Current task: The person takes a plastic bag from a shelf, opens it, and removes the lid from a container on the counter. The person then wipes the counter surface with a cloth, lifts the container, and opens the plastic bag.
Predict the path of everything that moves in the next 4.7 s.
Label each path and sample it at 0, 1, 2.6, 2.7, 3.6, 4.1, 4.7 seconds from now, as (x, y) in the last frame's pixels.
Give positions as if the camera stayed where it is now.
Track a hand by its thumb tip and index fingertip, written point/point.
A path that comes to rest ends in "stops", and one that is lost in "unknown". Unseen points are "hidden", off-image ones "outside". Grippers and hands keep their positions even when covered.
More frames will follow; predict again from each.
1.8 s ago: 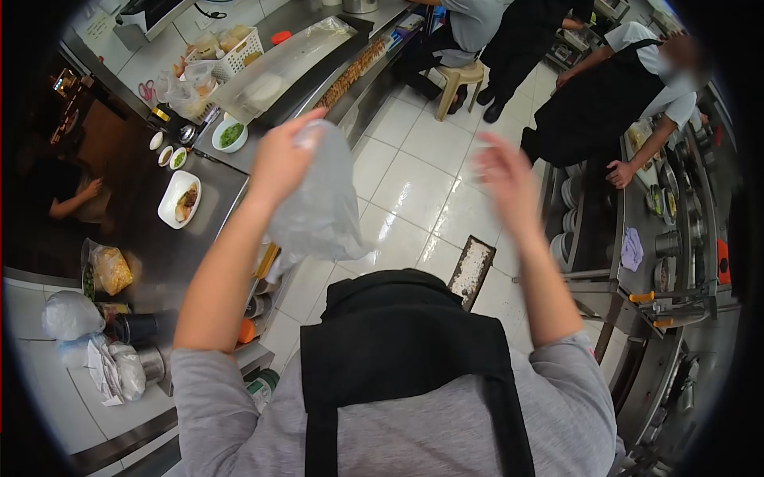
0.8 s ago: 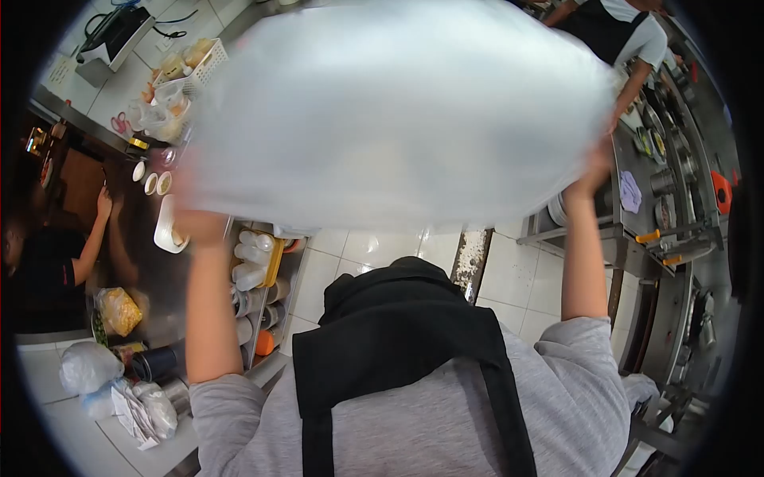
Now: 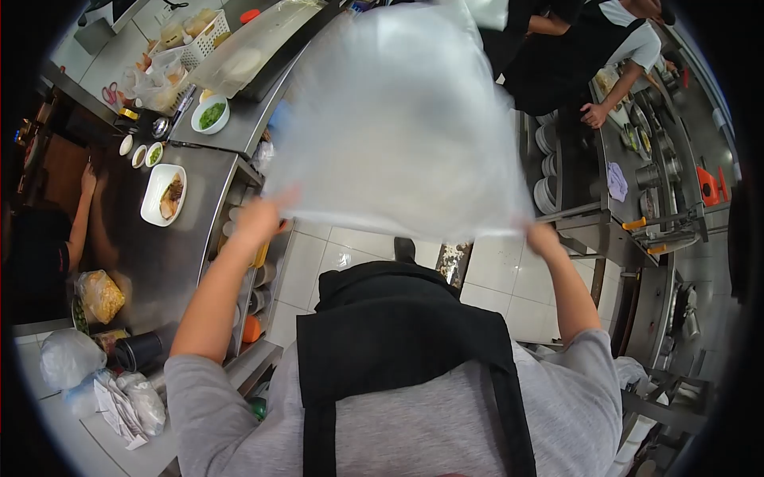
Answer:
large translucent plastic bag: (400, 131) (374, 264) (499, 278) (487, 266) (475, 282) (517, 277) (489, 295)
left hand: (271, 201)/(278, 188) (234, 260)/(225, 258) (353, 293)/(346, 278) (351, 316)/(348, 302) (419, 319)/(425, 307) (389, 314)/(379, 292) (410, 328)/(422, 302)
right hand: (552, 200)/(543, 184) (542, 231)/(543, 215) (576, 294)/(577, 287) (549, 316)/(548, 309) (518, 307)/(513, 294) (576, 289)/(589, 277) (540, 330)/(540, 320)

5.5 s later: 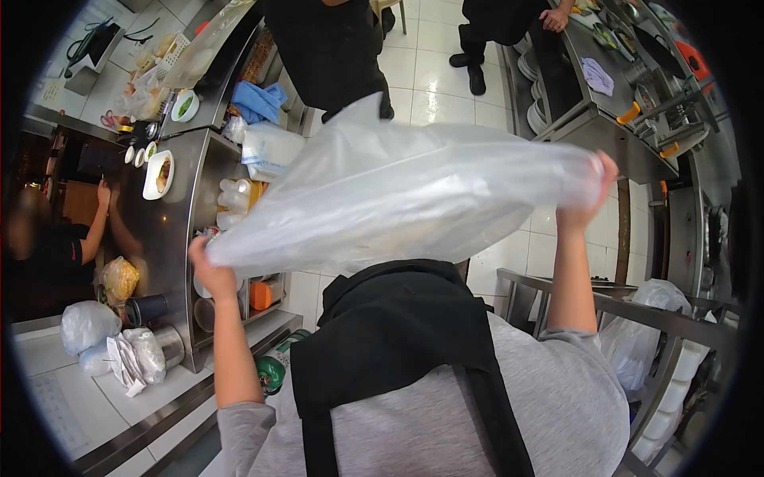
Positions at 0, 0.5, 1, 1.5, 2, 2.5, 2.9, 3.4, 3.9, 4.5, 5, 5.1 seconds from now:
large translucent plastic bag: (400, 191) (352, 244) (339, 241) (368, 204) (351, 211) (360, 186) (363, 143) (280, 153) (272, 197) (205, 137) (207, 121) (207, 120)
left hand: (232, 252)/(227, 243) (289, 329)/(277, 307) (274, 251)/(269, 238) (265, 286)/(271, 273) (243, 289)/(244, 274) (221, 261)/(216, 243) (277, 265)/(280, 256) (213, 228)/(215, 221) (243, 268)/(241, 267) (183, 182)/(176, 176) (186, 161)/(178, 163) (186, 160)/(178, 163)
right hand: (560, 161)/(558, 157) (484, 244)/(477, 240) (399, 311)/(393, 278) (469, 262)/(472, 250) (500, 198)/(488, 188) (512, 160)/(504, 148) (499, 164)/(489, 151) (408, 88)/(407, 80) (441, 192)/(444, 187) (222, 44)/(225, 31) (188, 51)/(176, 55) (188, 51)/(179, 56)

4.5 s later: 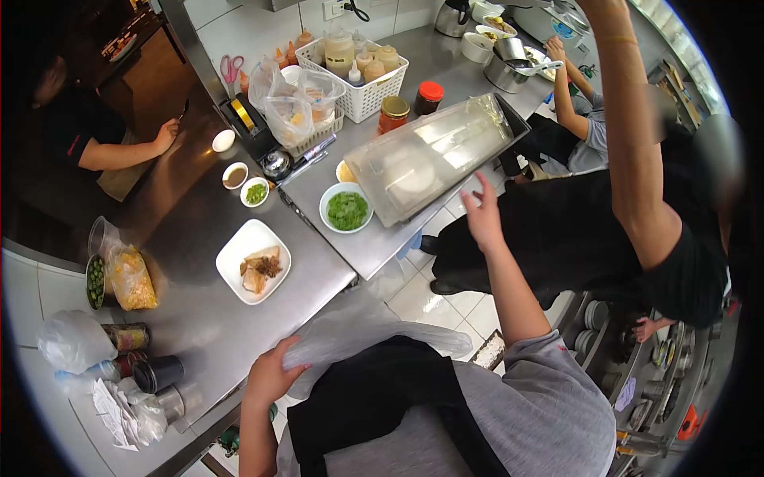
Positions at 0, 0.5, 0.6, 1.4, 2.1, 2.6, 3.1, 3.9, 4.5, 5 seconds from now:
large translucent plastic bag: (364, 328) (373, 292) (373, 290) (311, 344) (302, 348) (297, 350) (292, 356) (268, 384) (271, 382) (265, 377)
long clear container lid: (430, 157) (430, 159) (429, 160) (370, 207) (172, 317) (185, 299) (184, 282) stops
small crumpled white tissue: hidden hidden hidden hidden hidden hidden (469, 92) (492, 88) (469, 80) (381, 120)
left hand: (310, 369)/(297, 339) (323, 339)/(305, 316) (324, 339)/(305, 315) (291, 385)/(270, 352) (216, 416)/(205, 394) (195, 376)/(210, 363) (220, 372)/(244, 385) (219, 374)/(243, 391) (224, 380)/(245, 389) (226, 376)/(245, 389)
right hand: (460, 196)/(475, 175) (413, 136)/(394, 120) (411, 134)/(394, 123) (345, 170)/(328, 169) (176, 413)/(161, 411) (319, 305)/(306, 296) (433, 111)/(440, 111) (473, 100)/(476, 99) (473, 82)/(473, 79) (395, 106)/(391, 126)

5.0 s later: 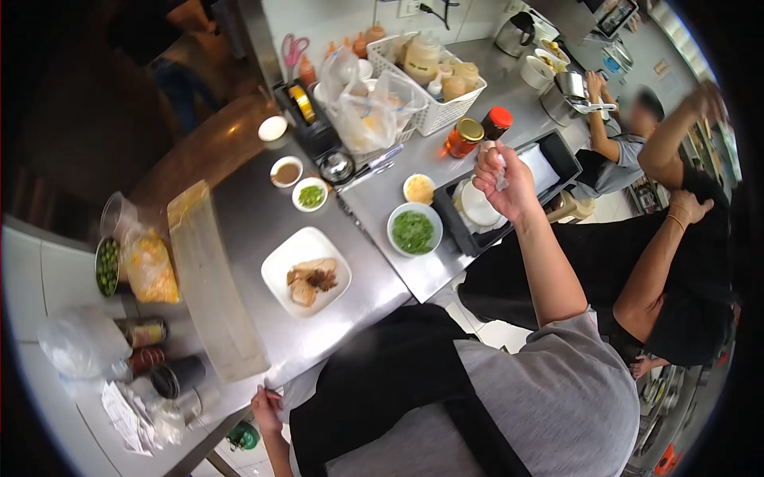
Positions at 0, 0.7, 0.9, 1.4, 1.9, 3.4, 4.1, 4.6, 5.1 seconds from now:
large translucent plastic bag: (301, 388) (350, 363) (385, 341) (408, 323) (412, 319) (400, 331) (403, 333) (409, 328) (406, 324)
pink wiping cloth: (491, 150) (491, 150) (491, 150) (484, 155) (541, 103) (543, 133) (533, 107) (564, 151) (499, 146)
left hand: (259, 386)/(278, 399) (333, 337)/(362, 314) (377, 316)/(385, 314) (361, 291)/(372, 310) (355, 290)/(368, 309) (333, 301)/(346, 317) (334, 301)/(347, 314) (339, 299)/(354, 316) unknown
right hand: (499, 146)/(492, 166) (363, 361)/(346, 337) (417, 318)/(398, 306) (502, 143)/(497, 141) (553, 81)/(548, 79) (552, 138)/(543, 139) (540, 116)/(533, 106) (564, 146)/(559, 144) (514, 139)/(508, 142)

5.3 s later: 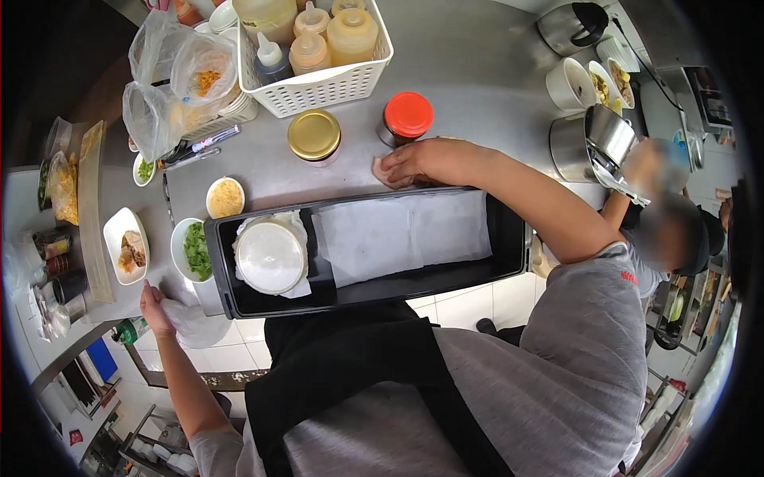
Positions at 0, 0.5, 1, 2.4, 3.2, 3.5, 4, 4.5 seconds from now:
large translucent plastic bag: (195, 322) (199, 324) (207, 326) (191, 319) (185, 324) (181, 332) (176, 314) (187, 326)
pink wiping cloth: (390, 171) (534, 188) (573, 246) (341, 190) (257, 154) (228, 166) (252, 175) (252, 175)
small crumpled white tissue: hidden hidden hidden hidden hidden hidden (159, 239) (190, 193)
left hand: (144, 281)/(152, 302) (144, 282)/(151, 301) (144, 281)/(153, 298) (144, 284)/(153, 303) (140, 286)/(155, 303) (144, 288)/(159, 302) (161, 251)/(165, 239) (156, 260)/(151, 235)
right hand: (417, 173)/(399, 173) (539, 201)/(535, 199) (607, 235)/(605, 229) (352, 192)/(344, 193) (265, 171)/(255, 159) (216, 220)/(187, 205) (182, 367)/(154, 340) unknown

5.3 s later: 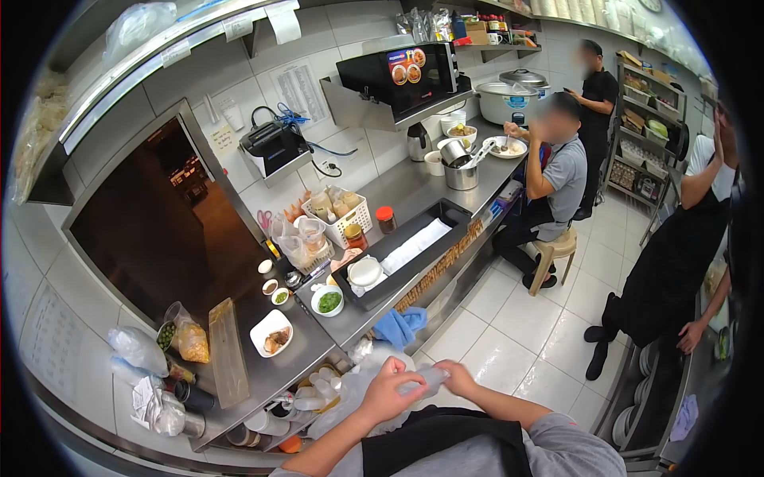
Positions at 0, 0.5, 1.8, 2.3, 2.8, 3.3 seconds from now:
large translucent plastic bag: (364, 388) (458, 399) (409, 384) (382, 352) (376, 336) (385, 341)
long black paper-lined container: (402, 253) (402, 253) (402, 253) (396, 262) (401, 267) (427, 267)
left hand: (423, 390)/(422, 371) (413, 411)/(416, 376) (316, 402)/(323, 391) (337, 373)/(352, 362) (344, 359)/(357, 350) (352, 360)/(363, 342)
right hand: (437, 381)/(431, 367) (497, 412)/(495, 394) (548, 391)/(550, 389) (414, 268)/(398, 253) (418, 266)/(414, 266) (453, 270)/(443, 270)

